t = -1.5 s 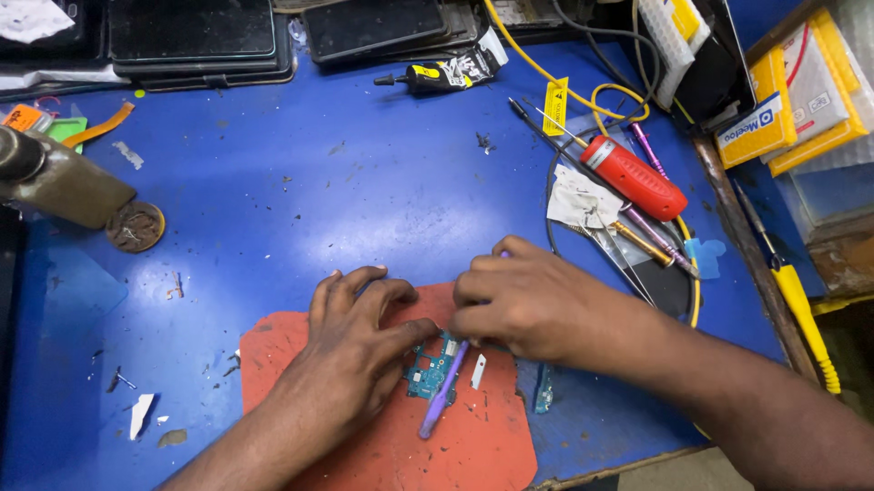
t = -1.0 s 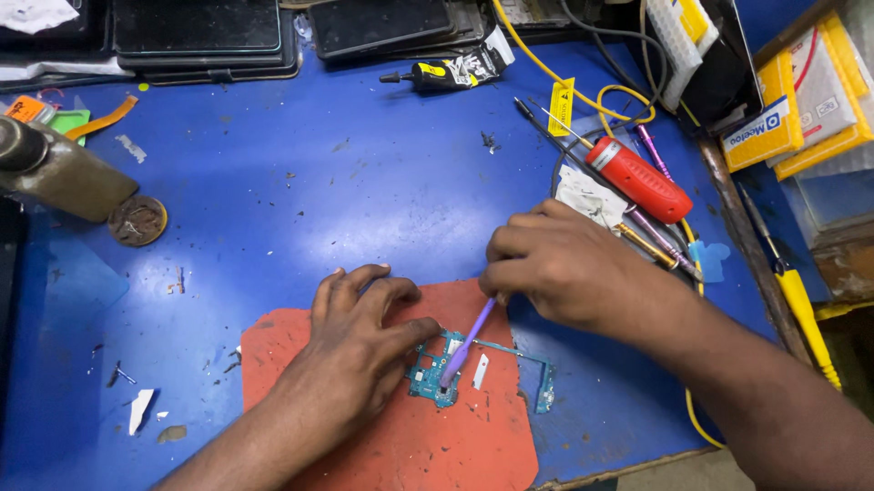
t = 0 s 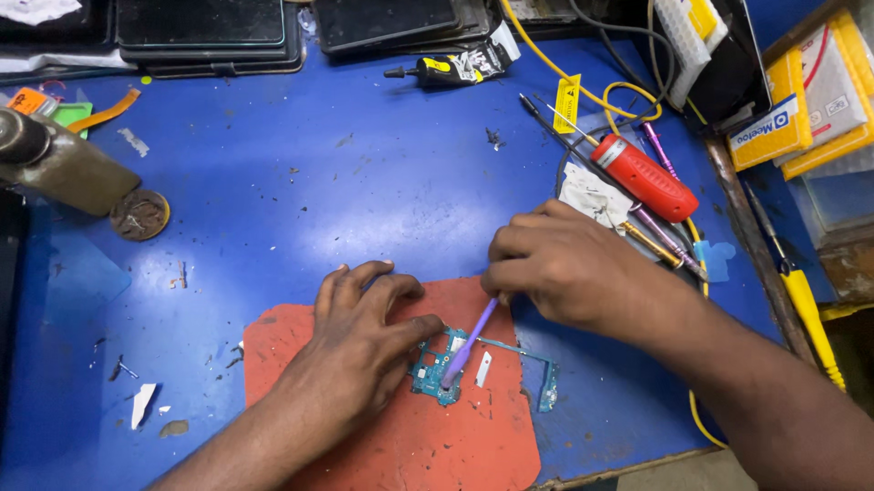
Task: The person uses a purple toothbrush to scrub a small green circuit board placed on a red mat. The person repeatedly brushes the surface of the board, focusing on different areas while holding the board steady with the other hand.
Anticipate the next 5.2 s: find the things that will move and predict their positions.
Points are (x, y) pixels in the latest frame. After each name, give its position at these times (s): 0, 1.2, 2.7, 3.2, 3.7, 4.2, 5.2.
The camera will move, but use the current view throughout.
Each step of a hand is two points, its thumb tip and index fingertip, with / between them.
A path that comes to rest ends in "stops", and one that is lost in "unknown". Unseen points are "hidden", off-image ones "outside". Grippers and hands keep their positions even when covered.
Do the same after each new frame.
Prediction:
purple toothbrush: (479, 326) (458, 361) (478, 322) (459, 365) (476, 329) (457, 366) (459, 359)
right hand: (508, 299)/(491, 301) (498, 321)/(489, 318) (509, 290)/(496, 294) (503, 321)/(494, 320) (515, 304)/(492, 303) (497, 330)/(484, 322) (503, 316)/(490, 314)

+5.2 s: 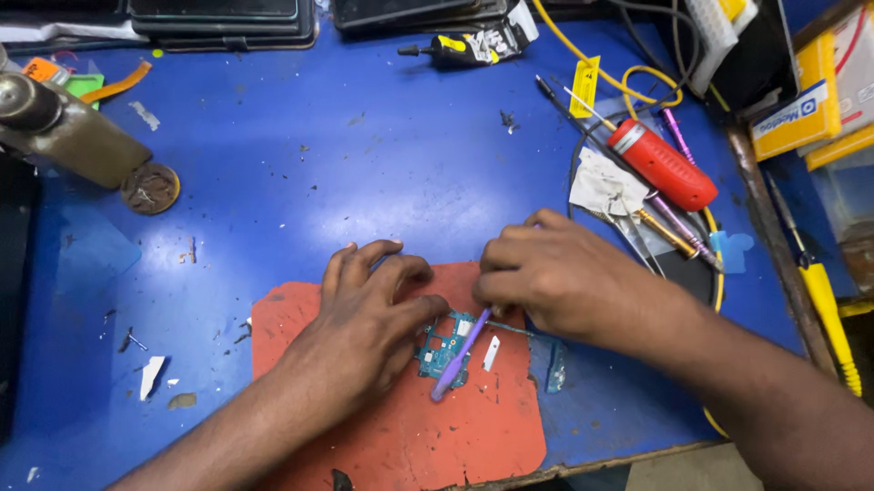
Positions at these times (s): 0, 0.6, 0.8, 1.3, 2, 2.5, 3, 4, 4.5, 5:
purple toothbrush: (468, 342) (469, 357) (495, 305) (470, 333) (470, 329) (478, 318) (458, 342) (488, 331) (470, 352) (501, 332)
left hand: (415, 337)/(437, 312) (416, 336)/(442, 313) (411, 338)/(443, 311) (412, 341)/(441, 313) (415, 338)/(442, 313) (412, 341)/(441, 315) (412, 338)/(440, 311) (413, 341)/(433, 316) (415, 342)/(423, 319) (413, 347)/(417, 323)
right hand: (514, 301)/(501, 298) (511, 311)/(491, 307) (520, 266)/(504, 271) (523, 284)/(501, 288) (518, 296)/(506, 293) (512, 295)/(500, 294) (501, 325)/(498, 302) (525, 325)/(518, 304) (511, 346)/(522, 319) (527, 335)/(532, 311)

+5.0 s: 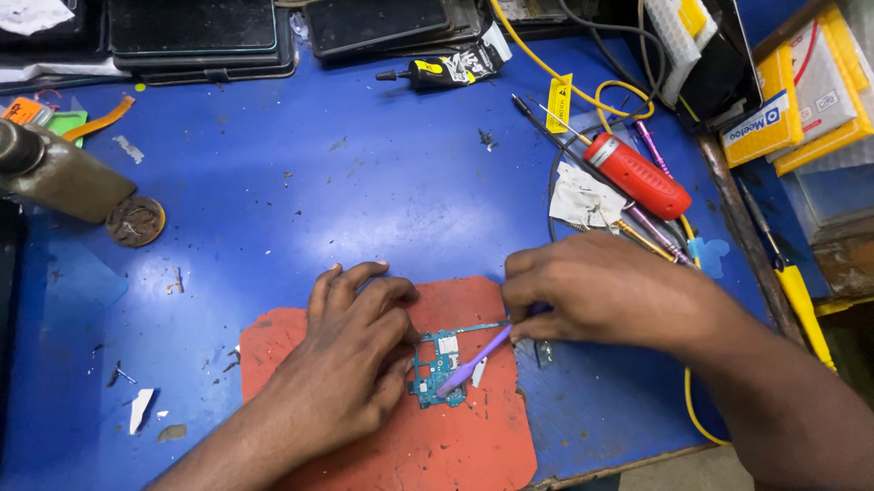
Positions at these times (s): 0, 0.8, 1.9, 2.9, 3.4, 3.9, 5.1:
purple toothbrush: (489, 348) (464, 371) (496, 353) (492, 350) (466, 372) (489, 358) (493, 359)
right hand: (514, 350)/(518, 326) (508, 368)/(511, 339) (519, 358)/(523, 336) (522, 353)/(517, 328) (510, 371)/(513, 345) (522, 360)/(514, 332) (526, 360)/(522, 334)

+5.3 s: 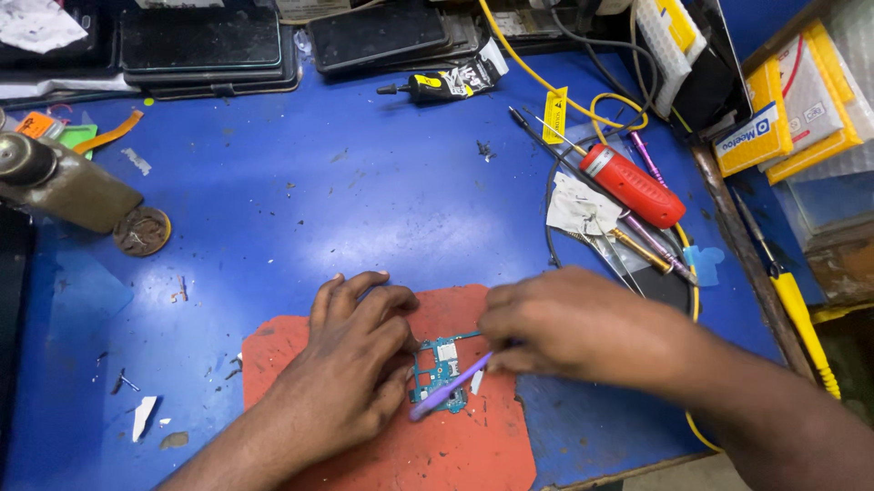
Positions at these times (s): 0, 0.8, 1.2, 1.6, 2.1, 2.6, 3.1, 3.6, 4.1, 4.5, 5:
purple toothbrush: (466, 375) (487, 369) (495, 363) (481, 365) (476, 376) (485, 361) (487, 369) (464, 378) (496, 355) (478, 346) (494, 341)
right hand: (510, 376)/(507, 345) (514, 374)/(512, 346) (516, 367)/(517, 343) (519, 370)/(508, 341) (520, 377)/(509, 351) (519, 366)/(518, 337) (511, 372)/(500, 348) (510, 376)/(502, 349) (519, 362)/(520, 337) (518, 343)/(518, 320) (519, 350)/(526, 321)

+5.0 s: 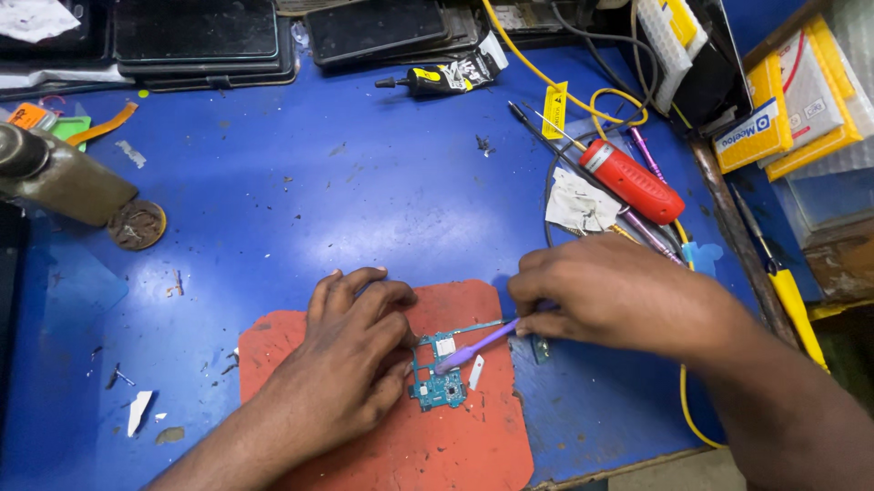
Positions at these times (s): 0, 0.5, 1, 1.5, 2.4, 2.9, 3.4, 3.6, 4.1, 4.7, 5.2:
purple toothbrush: (494, 336) (473, 349) (482, 320) (498, 315) (461, 331) (453, 343) (457, 345) (447, 369) (460, 348) (453, 356) (454, 373)
small green circuit board: (438, 374) (440, 372) (441, 377) (437, 379) (437, 378) (428, 394) stops
left hand: (404, 367)/(403, 348) (404, 370)/(405, 345) (403, 374)/(404, 343) (403, 375)/(408, 335) (400, 367)/(419, 340) (396, 374)/(424, 352) (402, 373)/(425, 353) (400, 373)/(426, 356) (402, 374)/(423, 355) (397, 375)/(423, 360) (399, 376)/(428, 361)
right hand: (519, 345)/(526, 315) (512, 349)/(509, 320) (518, 320)/(512, 299) (520, 324)/(522, 297) (487, 300)/(480, 294) (485, 307)/(484, 295) (497, 306)/(479, 312) (495, 317)/(480, 317) (499, 306)/(481, 315) (501, 316)/(477, 320) (490, 336)/(478, 336)

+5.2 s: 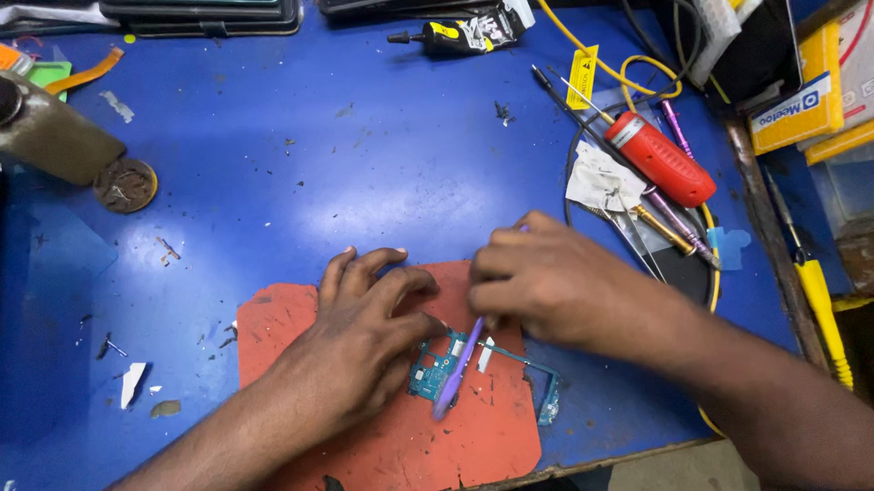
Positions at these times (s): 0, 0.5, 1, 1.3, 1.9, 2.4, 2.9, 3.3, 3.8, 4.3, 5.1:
purple toothbrush: (466, 353) (465, 362) (480, 336) (486, 332) (475, 337) (443, 365) (439, 350) (443, 355) (455, 351) (476, 329) (470, 367)
right hand: (504, 316)/(492, 316) (513, 320)/(506, 314) (527, 300)/(508, 301) (533, 298)/(502, 298) (523, 295)/(501, 299) (493, 325)/(486, 317) (491, 326)/(483, 319) (494, 333)/(477, 323) (502, 308)/(486, 308) (520, 292)/(496, 296) (518, 324)/(500, 318)

